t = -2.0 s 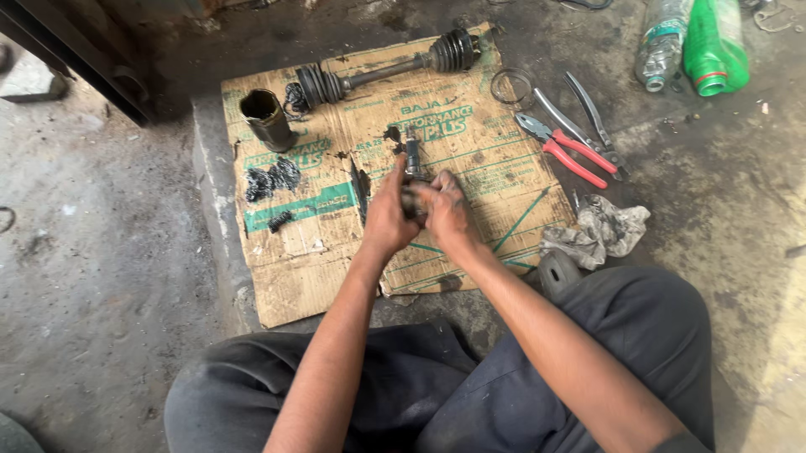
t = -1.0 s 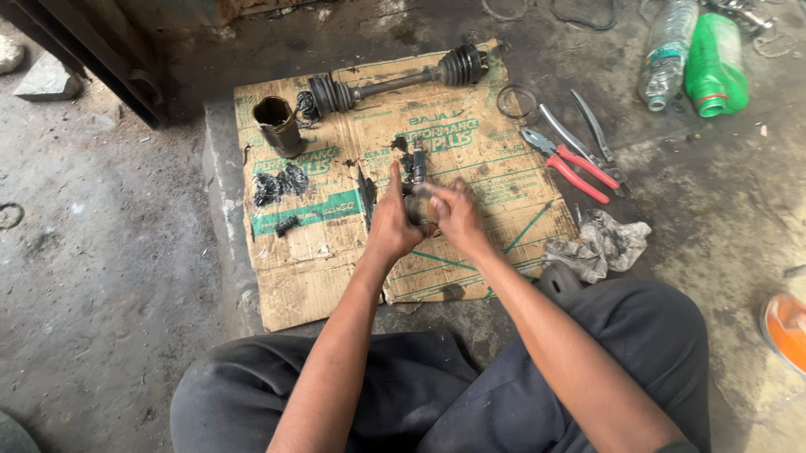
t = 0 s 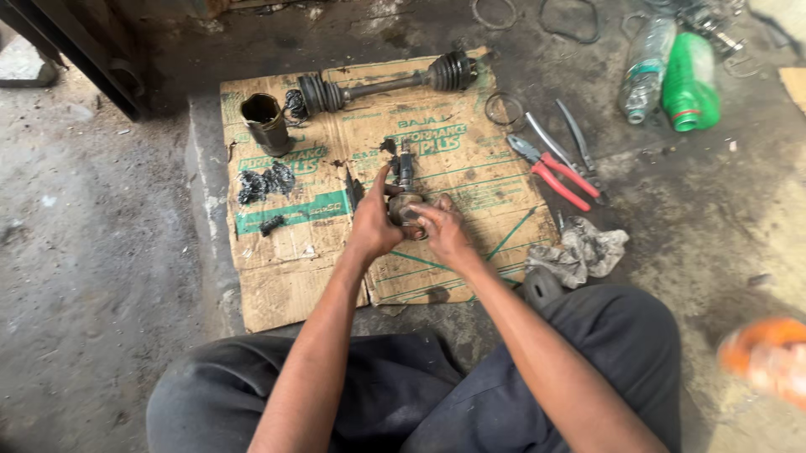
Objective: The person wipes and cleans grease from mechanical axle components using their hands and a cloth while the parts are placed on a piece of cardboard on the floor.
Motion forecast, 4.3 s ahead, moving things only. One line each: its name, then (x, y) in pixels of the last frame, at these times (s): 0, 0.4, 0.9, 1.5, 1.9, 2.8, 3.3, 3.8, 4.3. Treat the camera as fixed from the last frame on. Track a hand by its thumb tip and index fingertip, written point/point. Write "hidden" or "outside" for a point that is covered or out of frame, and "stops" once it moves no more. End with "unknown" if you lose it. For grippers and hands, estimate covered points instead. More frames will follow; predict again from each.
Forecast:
small grey piece of emery cloth: (411, 210) (412, 210) (407, 208) (399, 202) (401, 201) (426, 194) (418, 206) (404, 197) (417, 188)
left hand: (417, 236)/(383, 165) (415, 234)/(389, 171) (414, 233)/(392, 174) stops
right hand: (423, 224)/(411, 209) (423, 222)/(410, 209) (419, 224)/(404, 205) (410, 218)/(396, 201) (410, 220)/(399, 203) (426, 201)/(424, 184) (422, 215)/(418, 199) (412, 207)/(407, 187) (423, 202)/(416, 184)

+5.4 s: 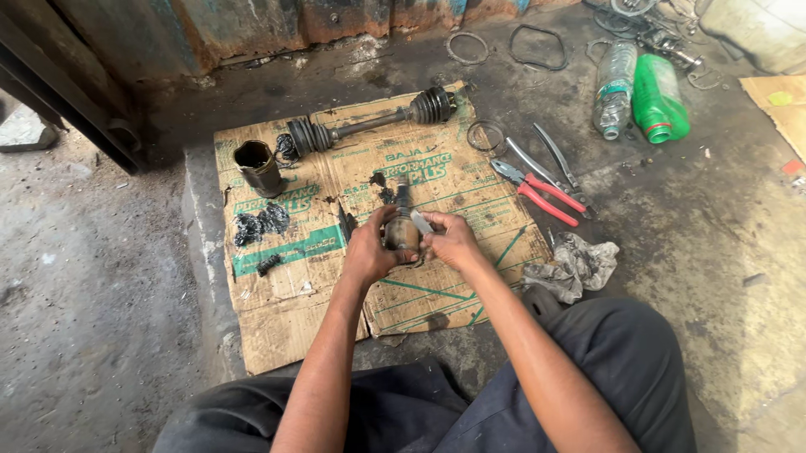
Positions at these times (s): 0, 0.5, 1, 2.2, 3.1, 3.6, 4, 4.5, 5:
small grey piece of emery cloth: (421, 223) (431, 245) (434, 257) (426, 247) (428, 248) (428, 250) (428, 248) (425, 243) (425, 241)
left hand: (416, 263)/(392, 206) (415, 269)/(404, 212) stops
right hand: (421, 234)/(415, 210) (449, 259)/(432, 240) (429, 264)/(434, 255) (425, 251)/(426, 245) (422, 252)/(425, 247) (422, 254)/(424, 250) (425, 254)/(429, 250) (424, 246)/(427, 241) (421, 245)/(425, 239)

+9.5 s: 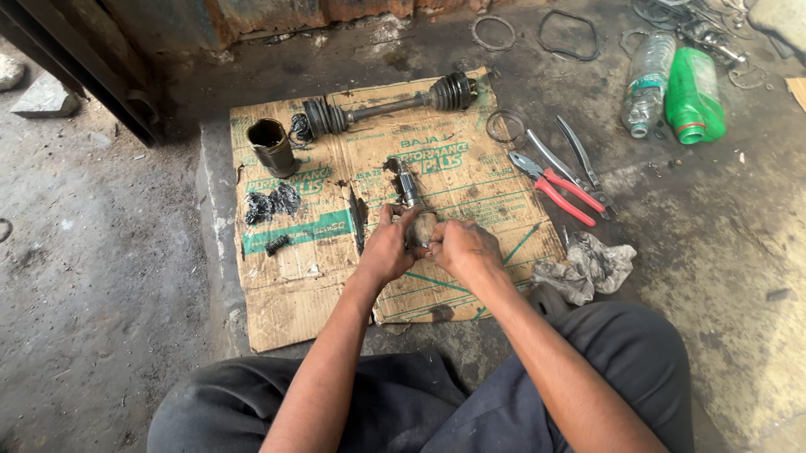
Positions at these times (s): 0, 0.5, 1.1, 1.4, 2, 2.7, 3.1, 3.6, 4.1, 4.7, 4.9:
small grey piece of emery cloth: hidden hidden hidden (433, 244) hidden hidden (451, 219) (446, 247) (443, 243) (437, 236) (464, 227)
right hand: (434, 247)/(438, 247) (431, 240)/(435, 234) (434, 248)/(437, 243) (433, 250)/(442, 241) (429, 244)/(435, 234) (426, 246)/(433, 234) (450, 230)/(457, 204) (438, 251)/(447, 240) (432, 243)/(436, 238) (429, 237)/(433, 231) (455, 227)/(460, 221)

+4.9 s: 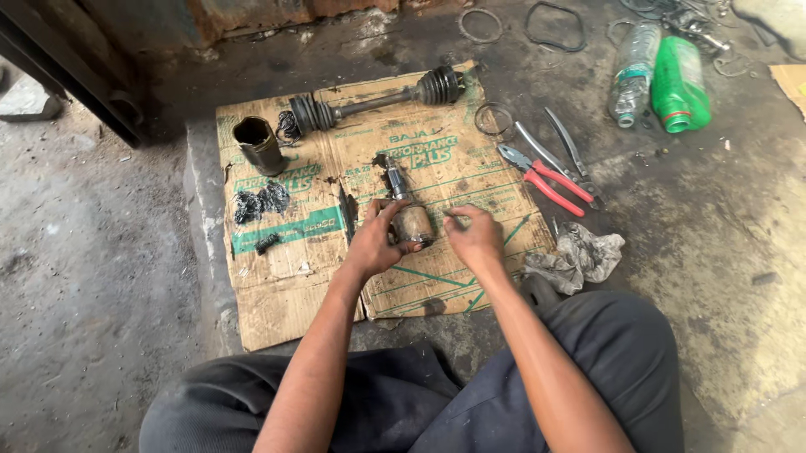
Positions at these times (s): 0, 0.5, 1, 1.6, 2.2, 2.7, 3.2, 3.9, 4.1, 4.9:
small grey piece of emery cloth: (456, 221) (446, 233) (439, 237) (428, 236) (429, 233) (428, 228) (427, 231) (427, 233) (426, 225) (427, 233)
right hand: (447, 221)/(452, 215) (435, 231)/(442, 229) (426, 241)/(431, 235) (421, 240)/(428, 234) (421, 241)/(427, 231) (419, 232)/(427, 224) (422, 237)/(426, 230) (420, 238)/(428, 232) (420, 231)/(427, 224) (423, 238)/(426, 230)

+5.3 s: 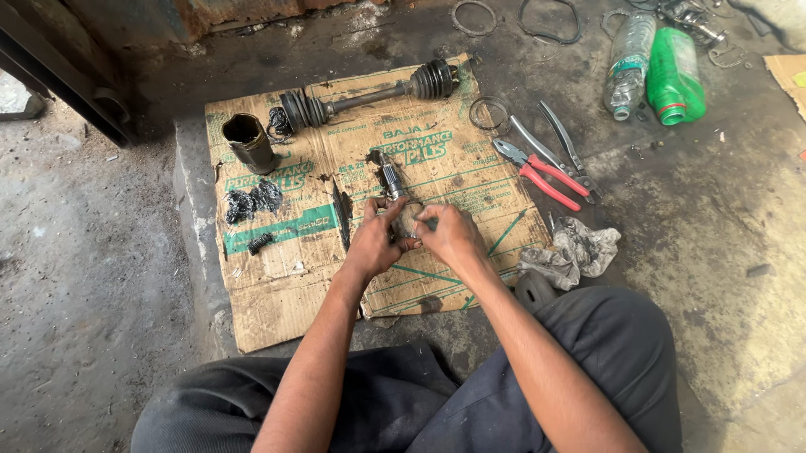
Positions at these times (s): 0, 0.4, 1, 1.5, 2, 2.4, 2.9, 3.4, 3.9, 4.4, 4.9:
small grey piece of emery cloth: (424, 224) (429, 221) (423, 216) (427, 218) (427, 227) (425, 225) (424, 221) (424, 220) (419, 211) (420, 215) (449, 214)
right hand: (419, 229)/(422, 226) (421, 227)/(427, 224) (416, 219)/(421, 212) (418, 223)/(423, 215) (417, 229)/(423, 225) (418, 230)/(423, 226) (418, 229)/(422, 222) (419, 226)/(423, 220) (415, 217)/(418, 204) (418, 222)/(419, 214) (436, 216)/(443, 213)

